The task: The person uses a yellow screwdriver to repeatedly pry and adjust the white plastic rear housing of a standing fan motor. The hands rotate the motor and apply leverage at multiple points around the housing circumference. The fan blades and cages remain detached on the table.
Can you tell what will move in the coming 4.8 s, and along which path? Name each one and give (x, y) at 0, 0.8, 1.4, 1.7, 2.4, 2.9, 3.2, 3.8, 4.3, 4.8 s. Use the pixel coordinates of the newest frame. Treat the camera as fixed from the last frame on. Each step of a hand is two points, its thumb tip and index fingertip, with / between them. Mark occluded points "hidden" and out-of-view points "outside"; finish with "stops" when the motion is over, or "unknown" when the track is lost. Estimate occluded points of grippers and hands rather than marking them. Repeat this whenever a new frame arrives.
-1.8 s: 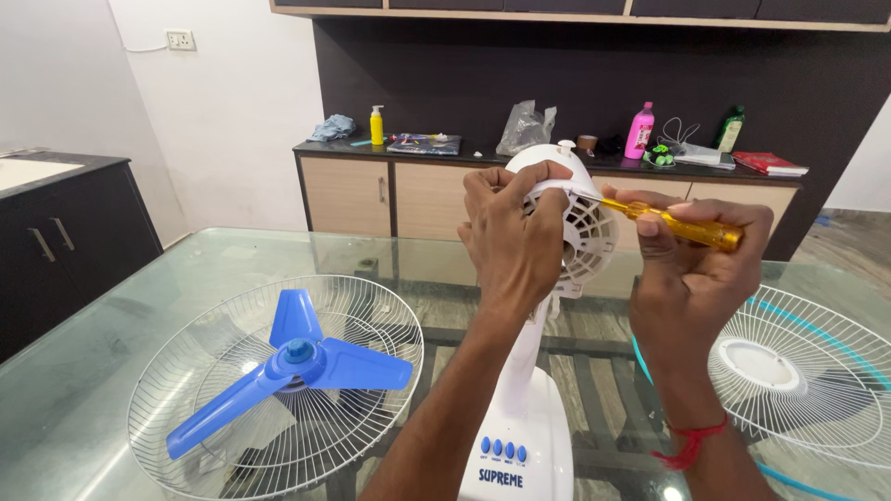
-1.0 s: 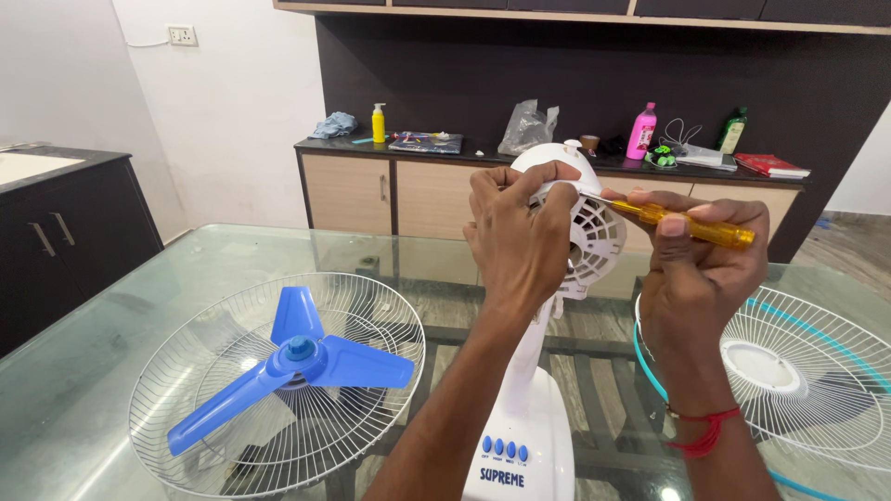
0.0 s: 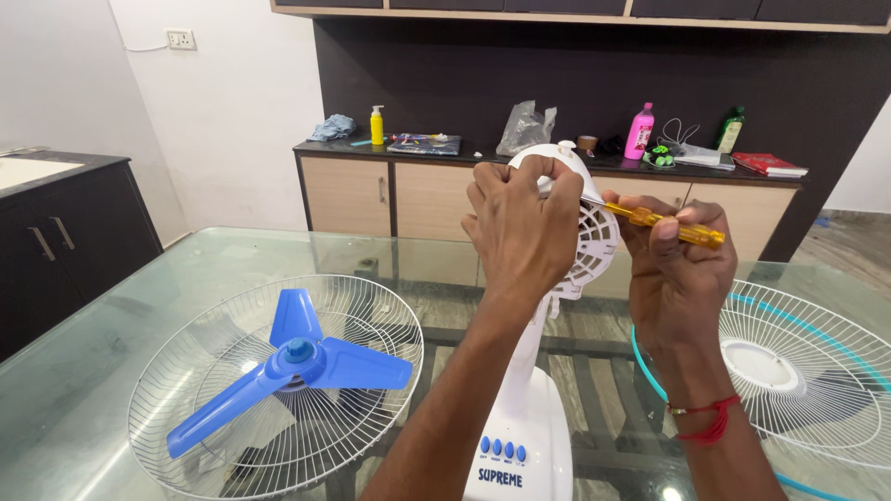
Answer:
yellow screwdriver: (651, 218) (649, 184) (619, 151) (603, 145) (597, 146) (600, 147) (601, 129) (580, 162) (588, 156) (633, 147)
white fan motor head: (576, 220) (568, 223) (568, 222) (567, 221) (566, 225) (562, 227) (562, 230) (564, 226) (566, 225) (572, 223)
left hand: (569, 178)/(563, 184) (551, 184)/(518, 163) (546, 183)/(535, 197) (540, 180)/(514, 161) (542, 187)/(518, 162) (540, 181)/(538, 175) (541, 184)/(543, 185) (544, 182)/(540, 193) (546, 183)/(542, 194) (539, 188)/(544, 196)
right hand: (673, 221)/(678, 215) (674, 169)/(684, 156) (629, 126)/(643, 111) (611, 122)/(622, 112) (607, 118)/(606, 127) (589, 137)/(615, 161) (598, 116)/(614, 99) (583, 143)/(594, 164) (589, 131)/(590, 132) (633, 111)/(639, 104)

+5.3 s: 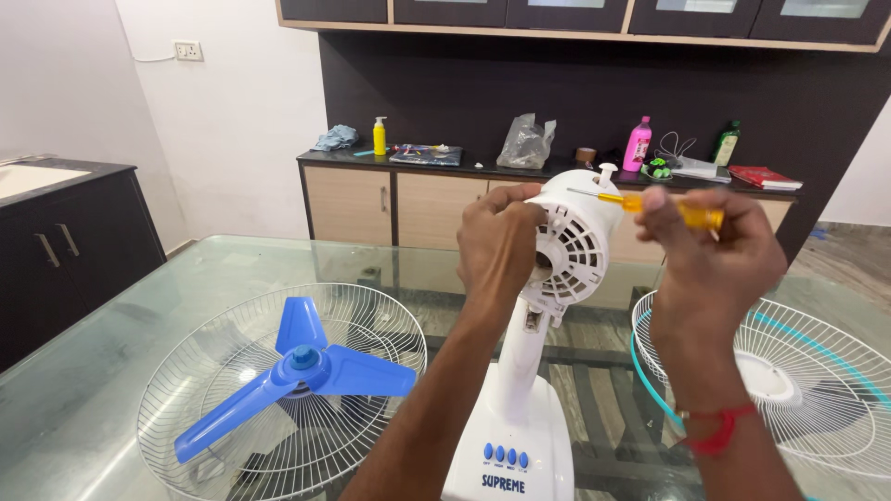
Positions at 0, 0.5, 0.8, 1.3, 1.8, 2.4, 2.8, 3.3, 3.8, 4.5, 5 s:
yellow screwdriver: (646, 206) (631, 266) (613, 282) (613, 268) (618, 266) (611, 276) (624, 257) (626, 252) (635, 283) (608, 307) (606, 323)
white fan motor head: (571, 234) (560, 236) (561, 239) (549, 235) (560, 234) (548, 239) (547, 233) (540, 234) (538, 235) (557, 235) (556, 234)
left hand: (537, 215)/(541, 193) (535, 225)/(508, 216) (530, 240)/(511, 223) (522, 254)/(500, 226) (521, 262)/(507, 232) (544, 328)/(537, 293) (547, 326)/(536, 282) (532, 322)/(478, 254) (535, 280)/(500, 233) (530, 276)/(520, 239) (543, 292)/(531, 237)
right hand: (657, 189)/(684, 196) (625, 269)/(650, 276) (598, 289)/(624, 277) (597, 279)/(618, 264) (603, 272)/(626, 267) (590, 275)/(618, 272) (607, 261)/(634, 258) (613, 255)/(636, 253) (627, 292)/(643, 286) (597, 316)/(622, 292) (596, 323)/(612, 302)

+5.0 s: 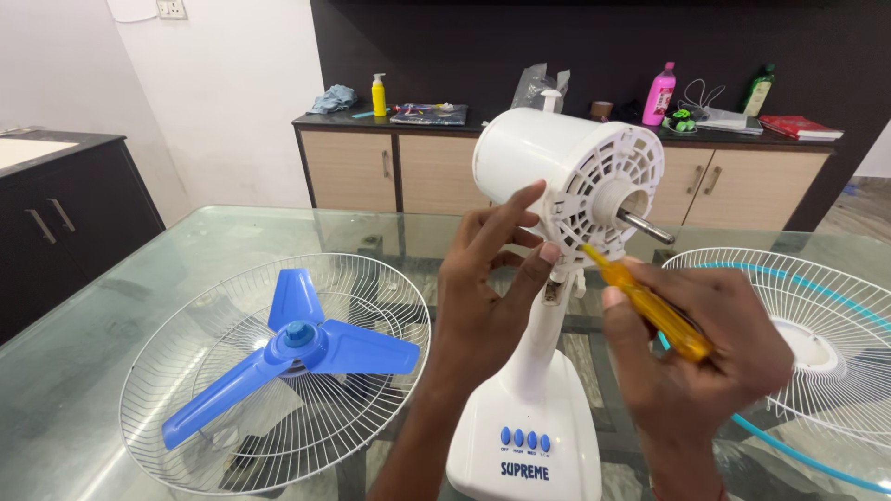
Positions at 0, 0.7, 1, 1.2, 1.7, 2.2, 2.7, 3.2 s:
yellow screwdriver: (631, 288) (635, 287) (626, 283) (609, 283) (590, 279) (576, 284) (603, 273) (616, 286)
right hand: (618, 288)/(639, 263) (621, 287)/(652, 256) (610, 287)/(635, 255) (600, 295)/(627, 262) (581, 293)/(600, 275) (564, 299)/(582, 288) (599, 279)/(615, 258) (594, 276)/(616, 254)

